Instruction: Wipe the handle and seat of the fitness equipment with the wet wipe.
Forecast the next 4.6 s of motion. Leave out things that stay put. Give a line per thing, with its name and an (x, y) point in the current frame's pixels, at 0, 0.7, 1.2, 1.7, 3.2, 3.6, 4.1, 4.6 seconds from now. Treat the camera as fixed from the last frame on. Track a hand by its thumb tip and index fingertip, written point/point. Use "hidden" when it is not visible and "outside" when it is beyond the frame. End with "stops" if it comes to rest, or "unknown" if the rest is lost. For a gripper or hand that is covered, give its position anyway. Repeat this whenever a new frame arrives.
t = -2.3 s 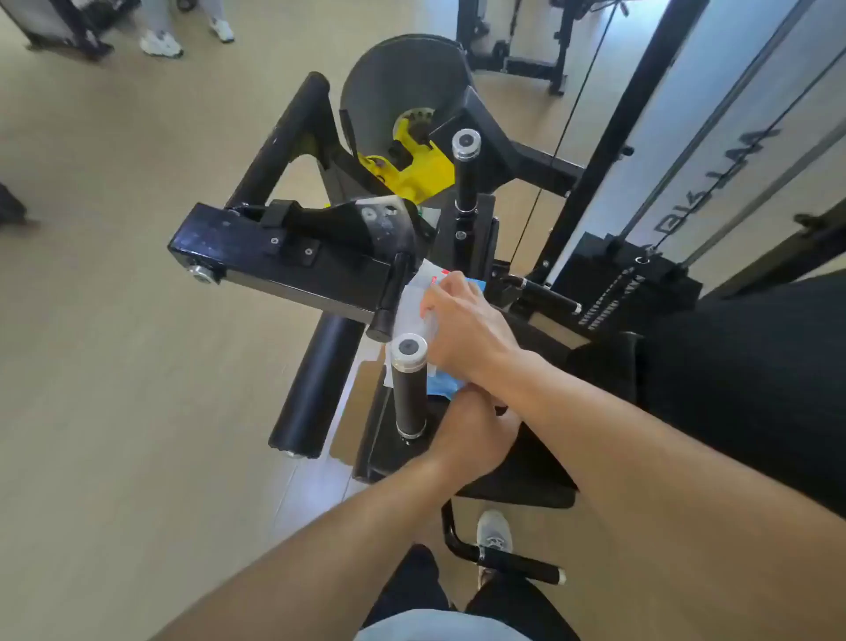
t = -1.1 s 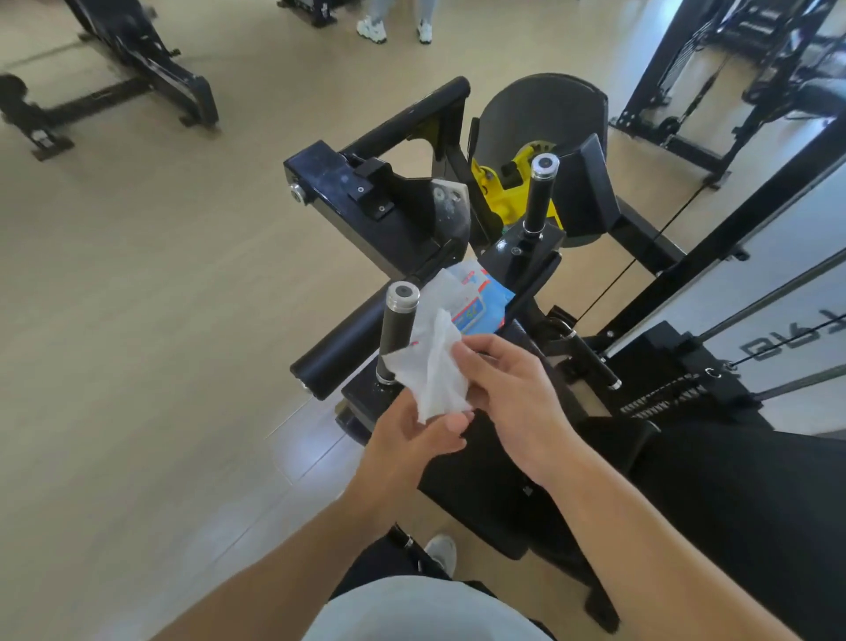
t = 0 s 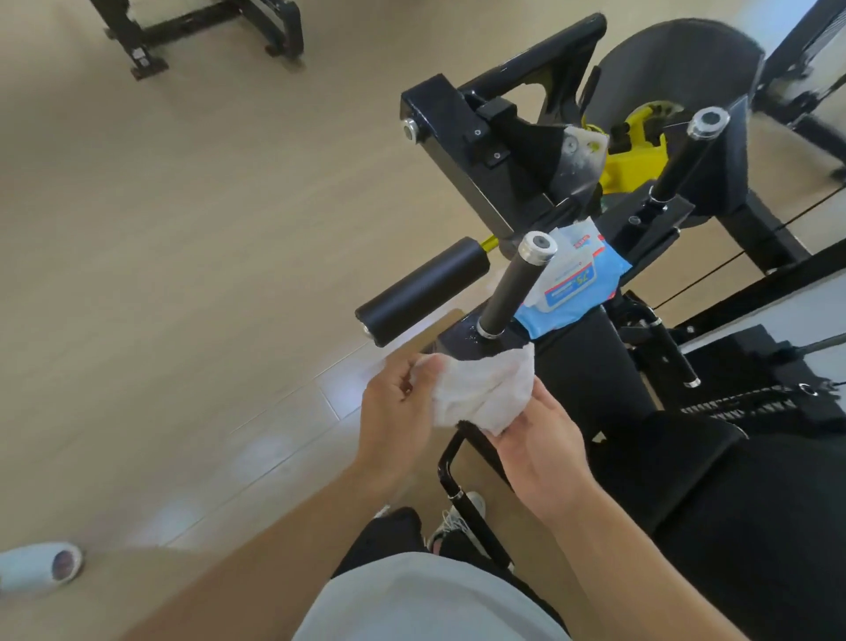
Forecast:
white wet wipe: (484, 389) (485, 302) (490, 285) (503, 260) (500, 252) (504, 246) (476, 289) (690, 332)
left hand: (437, 355)/(447, 365) (439, 388)/(445, 378) (449, 292)/(452, 281) (453, 288)/(458, 283) (439, 318)/(452, 310) (438, 324)/(449, 316) (468, 380)/(481, 380) (673, 397)/(696, 378)
right hand: (509, 387)/(499, 365) (467, 302)/(499, 292) (490, 265)/(500, 263) (509, 239)/(517, 238) (521, 220)/(529, 225) (526, 202)/(539, 210) (473, 285)/(486, 279) (706, 323)/(707, 317)

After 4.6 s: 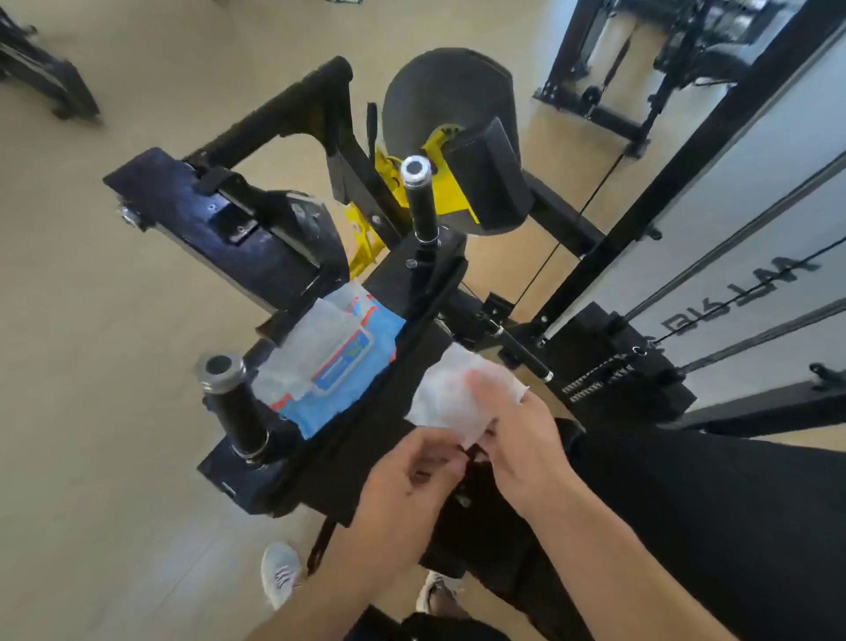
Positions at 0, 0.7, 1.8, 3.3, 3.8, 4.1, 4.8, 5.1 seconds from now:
white wet wipe: (457, 393) (434, 205) (420, 181) (401, 190) (398, 214) (394, 183) (530, 273) (540, 334)
left hand: (459, 467)/(470, 444) (450, 272)/(427, 227) (422, 177)/(422, 159) (405, 223)/(417, 156) (421, 333)/(407, 268) (428, 349)/(425, 293) (504, 370)/(506, 330) (493, 372)/(501, 338)
right hand: (471, 377)/(467, 373) (452, 195)/(428, 185) (406, 194)/(402, 179) (394, 198)/(409, 197) (395, 209)/(407, 204) (382, 172)/(400, 170) (536, 267)/(537, 261) (536, 340)/(537, 337)

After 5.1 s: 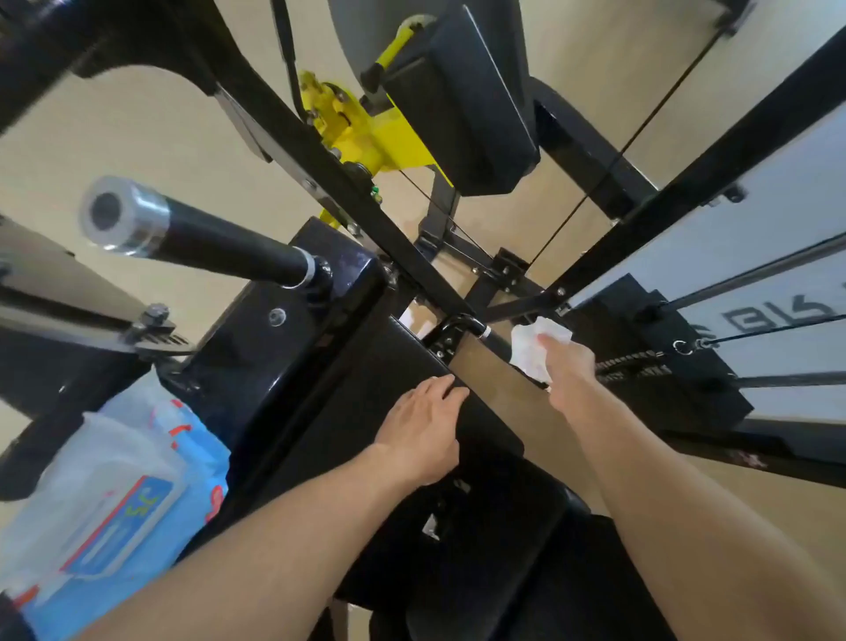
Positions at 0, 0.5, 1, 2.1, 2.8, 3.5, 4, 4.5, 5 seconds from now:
white wet wipe: (537, 346) (485, 332) (523, 365) hidden (509, 356) (541, 377) (351, 515) outside outside
left hand: (445, 432)/(465, 376) (459, 365)/(474, 308) (449, 355)/(473, 311) (447, 369)/(474, 321) (448, 368)/(475, 321) (452, 359)/(482, 302) (343, 570)/(331, 548) outside outside
right hand: (530, 355)/(534, 349) (493, 350)/(498, 326) (520, 369)/(527, 368) (470, 337)/(479, 330) (503, 363)/(513, 361) (547, 385)/(553, 385) (343, 531)/(358, 511) outside outside/(292, 615)

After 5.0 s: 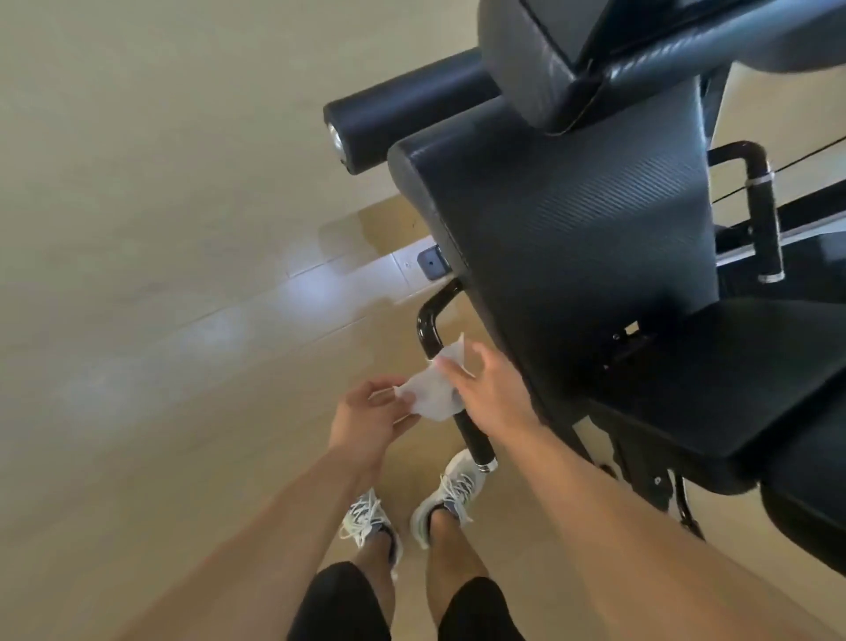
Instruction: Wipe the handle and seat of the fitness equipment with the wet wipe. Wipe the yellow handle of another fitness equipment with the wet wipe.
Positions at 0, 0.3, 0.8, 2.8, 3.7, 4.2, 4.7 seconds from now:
white wet wipe: (435, 385) (459, 410) (464, 423) (466, 421) (428, 585) outside hidden
left hand: (413, 400)/(406, 387) (400, 437)/(395, 429) (412, 440)/(409, 435) (489, 423)/(489, 434) (430, 565)/(433, 556) unknown
right hand: (439, 356)/(460, 347) (441, 409)/(456, 407) (446, 420)/(452, 425) (470, 435)/(459, 411) (415, 551)/(420, 555) unknown

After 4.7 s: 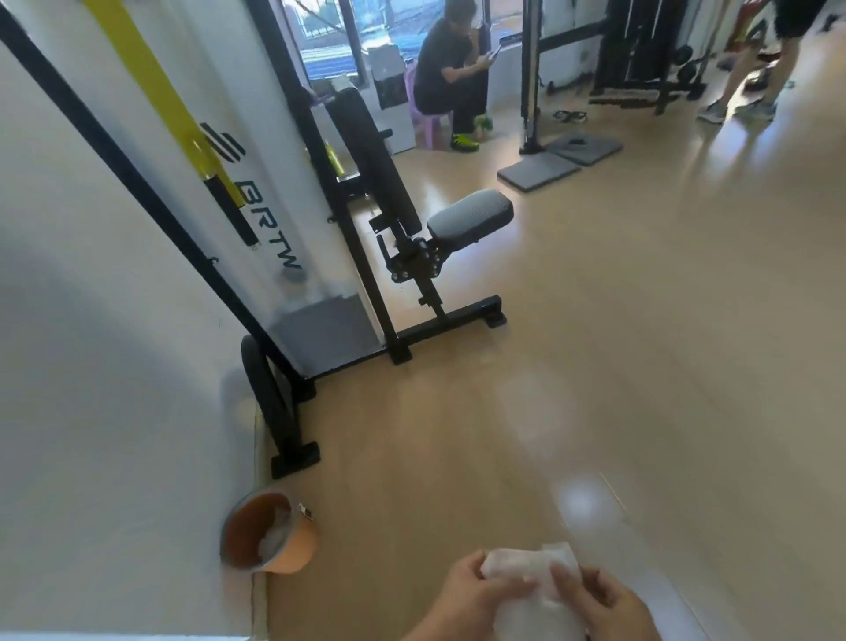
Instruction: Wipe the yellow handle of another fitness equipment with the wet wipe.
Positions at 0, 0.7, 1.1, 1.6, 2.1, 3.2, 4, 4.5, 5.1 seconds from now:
white wet wipe: (533, 589) (389, 393) (312, 275) (226, 187) (209, 203) (240, 198) (243, 193) (276, 218) (238, 189)
left hand: (559, 605)/(535, 583) (366, 392)/(352, 403) (280, 303)/(273, 300) (226, 208)/(215, 203) (206, 205)/(204, 203) (220, 150)/(213, 155) (222, 149)/(216, 155) (225, 161)/(213, 164) (242, 191)/(209, 177)
right hand: (552, 568)/(554, 582) (387, 380)/(394, 379) (308, 260)/(309, 266) (228, 181)/(221, 190) (217, 215)/(215, 201) (230, 203)/(224, 203) (232, 201)/(232, 198) (273, 222)/(285, 220) (239, 180)/(223, 191)

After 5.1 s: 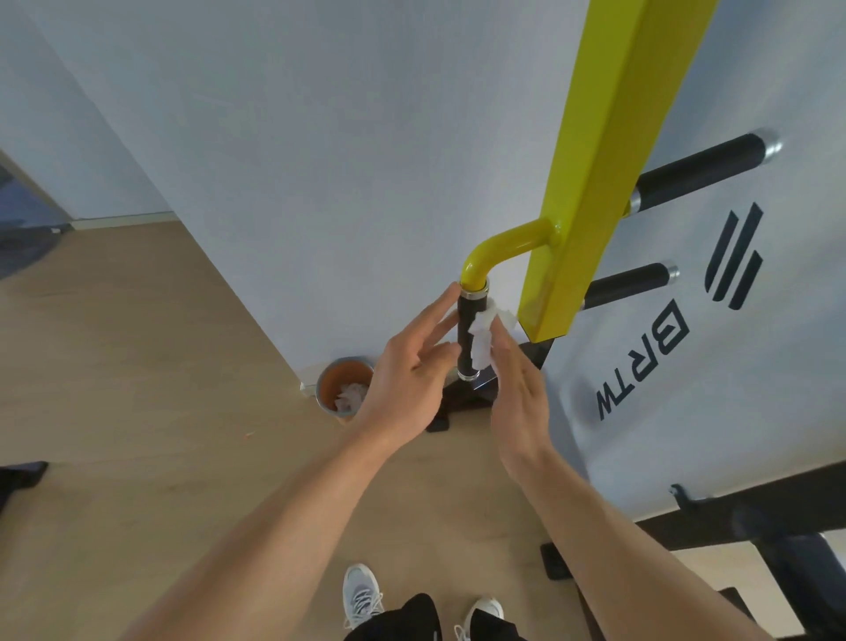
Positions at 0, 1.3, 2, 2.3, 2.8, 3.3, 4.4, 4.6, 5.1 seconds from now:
white wet wipe: (485, 334) (481, 305) (471, 427) (605, 381) (662, 203) (661, 156) hidden hidden hidden
left hand: (444, 348)/(456, 287) (500, 259)/(503, 245) (506, 273)/(502, 252) (573, 240)/(518, 173) (632, 165)/(571, 129) (619, 168)/(581, 151) (618, 157)/(569, 147) stops
right hand: (496, 333)/(482, 309) (449, 305)/(455, 309) (462, 415)/(472, 421) (605, 348)/(608, 365) (737, 209)/(645, 176) (668, 153)/(647, 146) (647, 177)/(640, 166) (647, 174)/(659, 151) (627, 186)/(634, 174)

